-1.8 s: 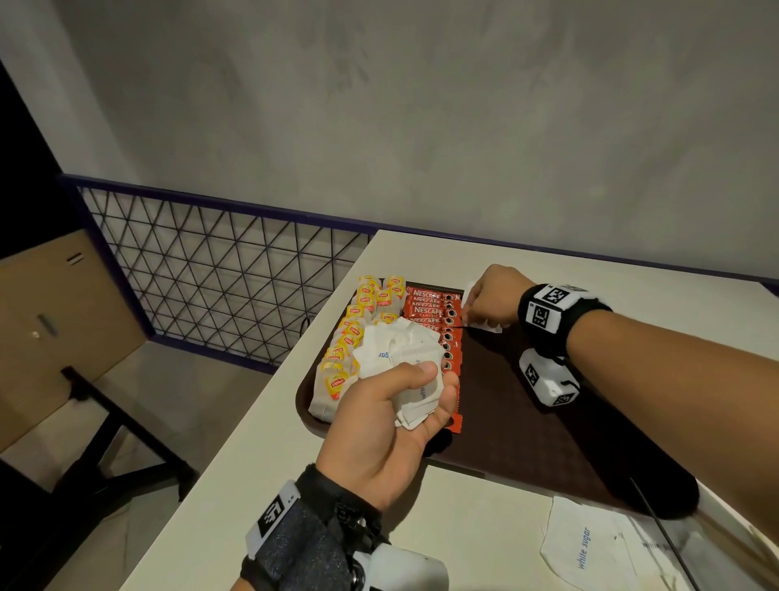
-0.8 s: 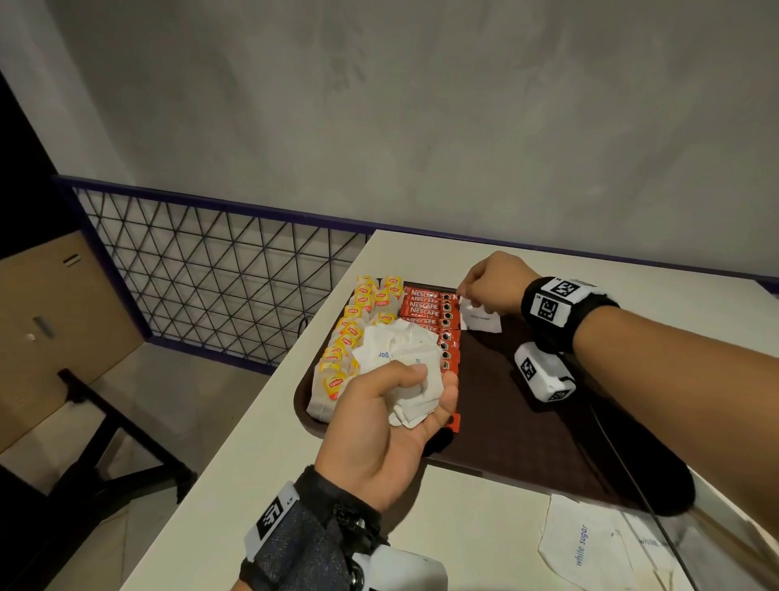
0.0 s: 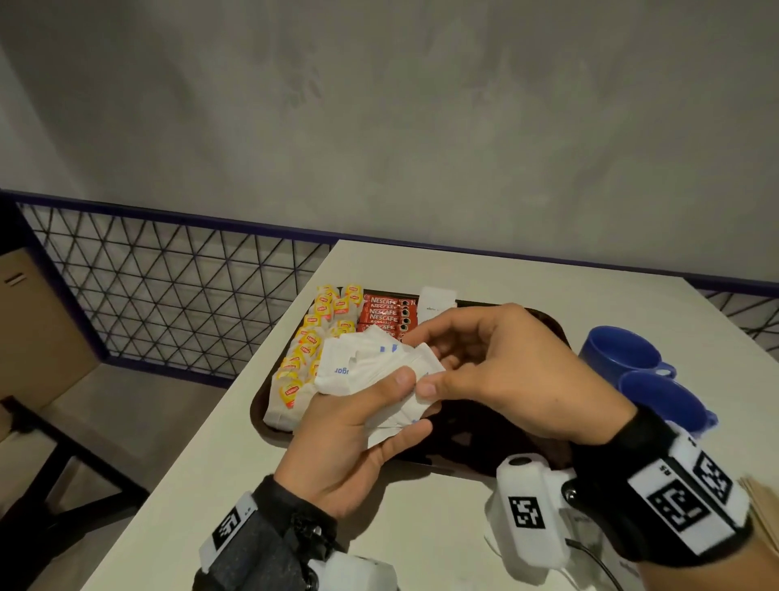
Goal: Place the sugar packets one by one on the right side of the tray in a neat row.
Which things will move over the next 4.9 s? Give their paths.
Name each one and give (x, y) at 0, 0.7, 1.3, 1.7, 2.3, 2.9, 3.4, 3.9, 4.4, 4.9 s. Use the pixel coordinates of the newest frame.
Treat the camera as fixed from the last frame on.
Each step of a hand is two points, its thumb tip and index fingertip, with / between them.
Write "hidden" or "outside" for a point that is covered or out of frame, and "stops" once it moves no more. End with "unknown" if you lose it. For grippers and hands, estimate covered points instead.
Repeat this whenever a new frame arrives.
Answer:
stack of white sugar packets: (371, 366) (357, 367) (344, 364) (350, 366) (353, 367) (365, 366) (345, 368) (344, 365) stops
white sugar packet: (421, 364) (429, 357) (422, 366) (444, 317) (437, 325) stops
white sugar packet: hidden hidden hidden hidden hidden hidden (416, 363) (418, 369) (447, 321) (438, 337)
left hand: (408, 373)/(411, 342) (397, 367)/(392, 340) (372, 347)/(379, 336) (380, 386)/(376, 337) (384, 383)/(375, 340) (405, 382)/(403, 339) (399, 373)/(395, 345) (405, 381)/(391, 342) (397, 370)/(390, 345) (393, 368)/(387, 342)
right hand: (423, 391)/(410, 350) (445, 365)/(452, 328) (438, 362)/(437, 349) (459, 312)/(461, 307) (444, 330)/(452, 324) (416, 305)/(418, 307) (432, 381)/(428, 371) (451, 378)/(450, 364) (459, 332)/(469, 320) (444, 337)/(455, 324)

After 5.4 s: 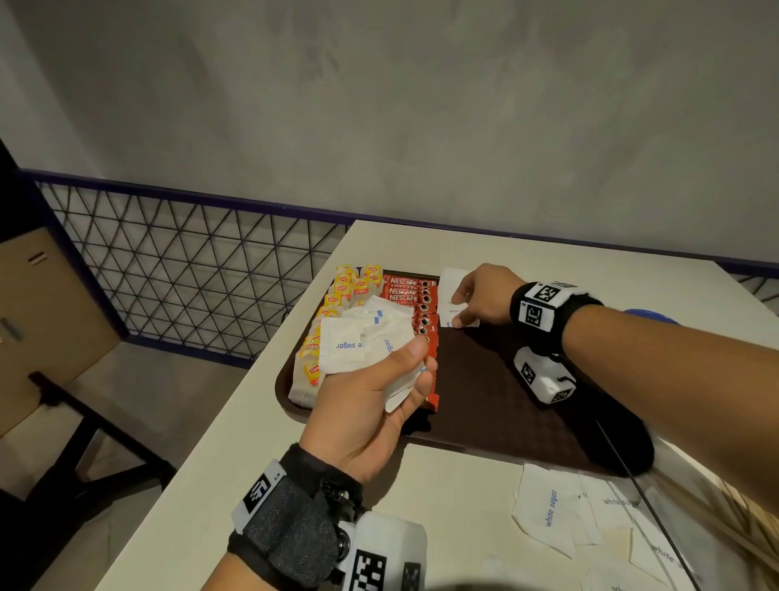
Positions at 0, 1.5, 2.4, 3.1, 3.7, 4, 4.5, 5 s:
stack of white sugar packets: (369, 342) (388, 345) (406, 351) (387, 342) (397, 344) (387, 344) (384, 337) (381, 337)
small bunch of white sugar packets: hidden (457, 361) (486, 335) (469, 340) (478, 367) (484, 330) (474, 369) (464, 351)
left hand: (421, 344)/(404, 318) (434, 352)/(424, 315) (411, 364)/(425, 324) (420, 339)/(424, 318) (437, 362)/(428, 327) (419, 331)/(424, 324) (428, 353)/(424, 321) (436, 364)/(419, 315)
right hand: (453, 323)/(457, 301) (471, 362)/(454, 321) (497, 338)/(488, 328) (479, 343)/(481, 330) (482, 362)/(477, 353) (494, 327)/(494, 323) (480, 368)/(474, 352) (475, 360)/(460, 329)

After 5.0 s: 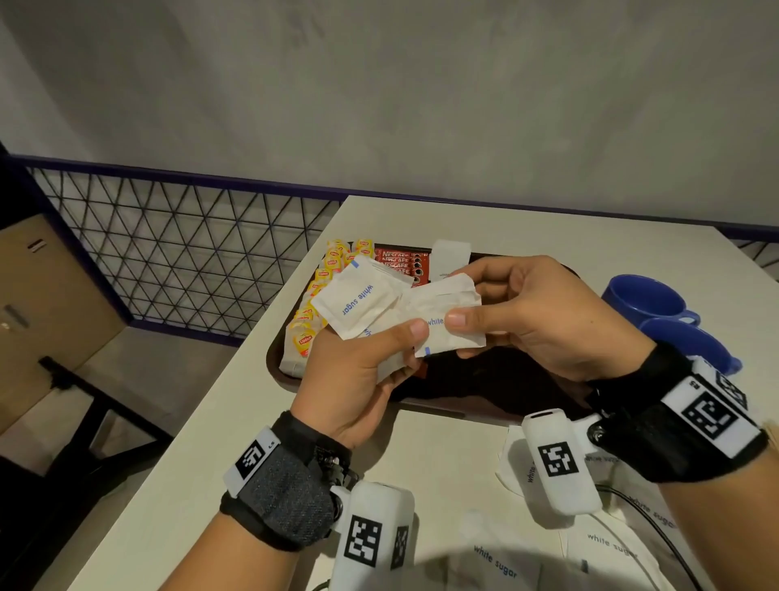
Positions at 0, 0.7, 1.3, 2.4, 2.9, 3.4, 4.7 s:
stack of white sugar packets: (364, 305) (400, 328) (384, 315) (366, 307) (363, 308) (365, 306) (356, 305)
small bunch of white sugar packets: (446, 316) (478, 317) (462, 339) (451, 325) (444, 330) (447, 314) (471, 261)
left hand: (418, 329)/(402, 283) (436, 354)/(434, 326) (419, 318)/(418, 304) (402, 300)/(404, 280) (403, 306)/(394, 274) (408, 308)/(405, 276) (393, 300)/(397, 292)
right hand: (454, 322)/(441, 294) (482, 319)/(464, 293) (462, 335)/(455, 320) (458, 337)/(447, 284) (447, 341)/(443, 297) (453, 322)/(452, 282) (472, 268)/(483, 259)

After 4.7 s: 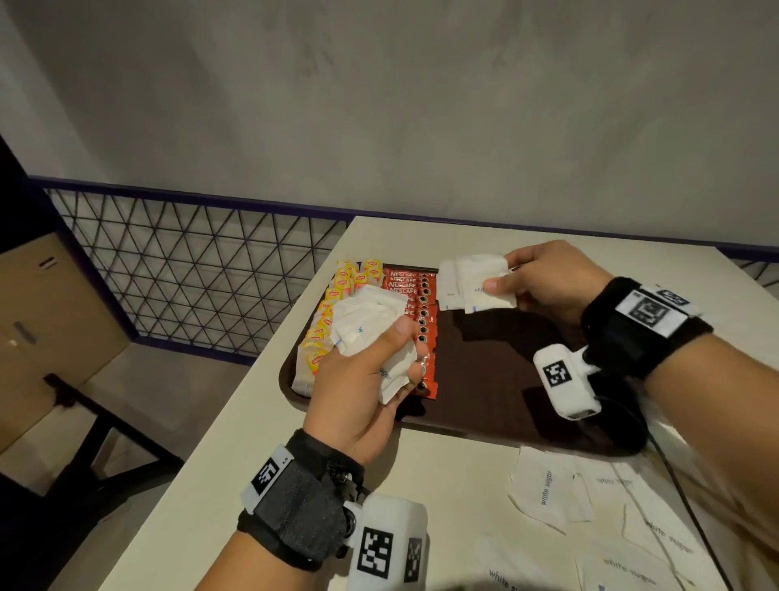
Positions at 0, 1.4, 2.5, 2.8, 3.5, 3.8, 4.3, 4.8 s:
stack of white sugar packets: (370, 327) (370, 325) (403, 334) (420, 345) (407, 342) stops
small bunch of white sugar packets: (480, 283) (459, 307) hidden hidden hidden hidden hidden hidden
small bunch of white sugar packets: hidden hidden hidden hidden (470, 346) (475, 325) (467, 313) (465, 344)
left hand: (407, 322)/(409, 313) (407, 323)/(411, 317) (415, 358)/(429, 315) (449, 360)/(457, 327) (414, 344)/(425, 320) (423, 330)/(430, 324) (423, 361)/(430, 314) (447, 351)/(445, 319)
right hand: (481, 289)/(492, 281) (455, 308)/(473, 304) (439, 321)/(441, 312) (463, 352)/(456, 317) (475, 328)/(468, 327) (485, 324)/(472, 300) (492, 315)/(478, 295) (476, 330)/(468, 324)

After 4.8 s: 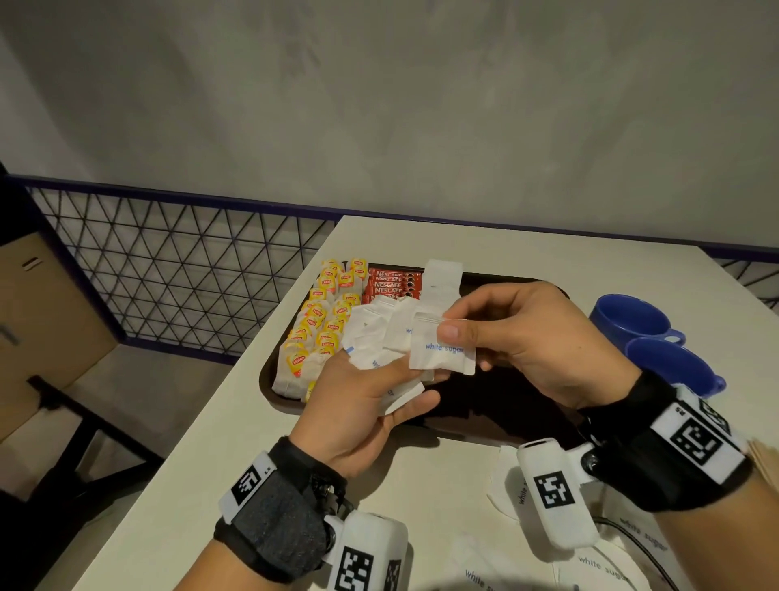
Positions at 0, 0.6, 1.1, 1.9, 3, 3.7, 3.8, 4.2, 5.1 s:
stack of white sugar packets: (380, 340) (387, 335) (371, 339) (384, 345) (367, 340) (369, 341) (370, 342) (370, 339) (345, 332)
small bunch of white sugar packets: (442, 344) (469, 323) (456, 346) (473, 340) (447, 352) (447, 357) (446, 358) (443, 352) (460, 287)
left hand: (423, 351)/(423, 318) (408, 366)/(417, 320) (412, 351)/(408, 313) (417, 346)/(420, 319) (398, 333)/(400, 312) (412, 352)/(409, 315) (412, 354)/(413, 319) (410, 341)/(416, 314) (386, 332)/(378, 307)
right hand: (452, 330)/(445, 324) (484, 312)/(473, 303) (464, 338)/(446, 327) (468, 329)/(460, 308) (451, 357)/(440, 317) (438, 355)/(453, 313) (440, 360)/(450, 313) (443, 350)/(449, 315) (476, 291)/(483, 283)

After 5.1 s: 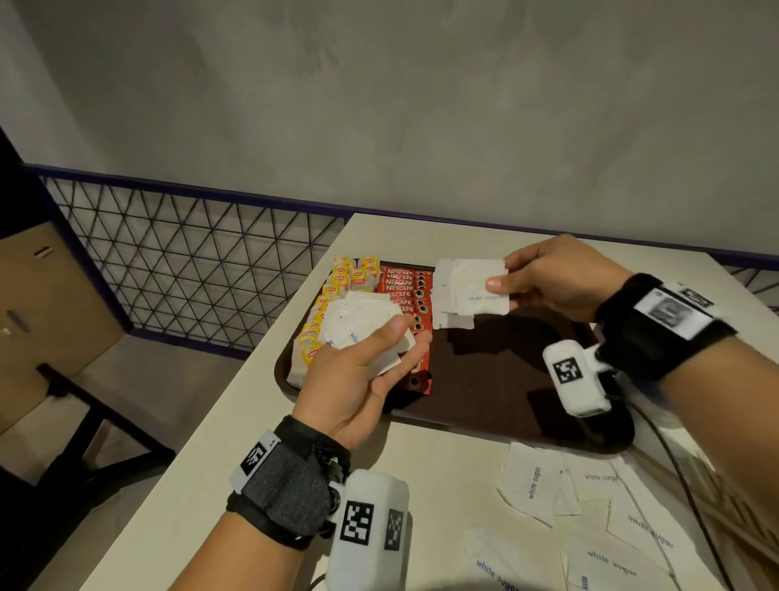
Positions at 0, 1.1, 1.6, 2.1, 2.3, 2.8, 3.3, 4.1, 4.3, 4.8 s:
stack of white sugar packets: (363, 327) (357, 327) (332, 322) (335, 324) (336, 328) (405, 333) (401, 345) (414, 353) (406, 348) (398, 350)
small bunch of white sugar packets: (475, 286) (456, 324) (458, 327) (452, 329) (453, 330) hidden hidden hidden hidden hidden
small bunch of white sugar packets: hidden hidden hidden hidden hidden hidden (456, 342) (477, 350) (471, 344) (483, 311)
left hand: (403, 328)/(394, 304) (396, 320)/(385, 294) (334, 285)/(345, 280) (338, 296)/(346, 286) (344, 332)/(350, 288) (427, 373)/(443, 337) (445, 350)/(451, 321) (456, 372)/(455, 336) (444, 351)/(449, 326) (429, 348)/(429, 331)
right hand: (490, 291)/(498, 282) (466, 326)/(466, 318) (461, 331)/(473, 324) (466, 334)/(476, 326) (459, 307)/(468, 302) (449, 316)/(453, 299) (461, 344)/(454, 332) (490, 345)/(469, 333) (482, 342)/(461, 323) (493, 307)/(490, 291)

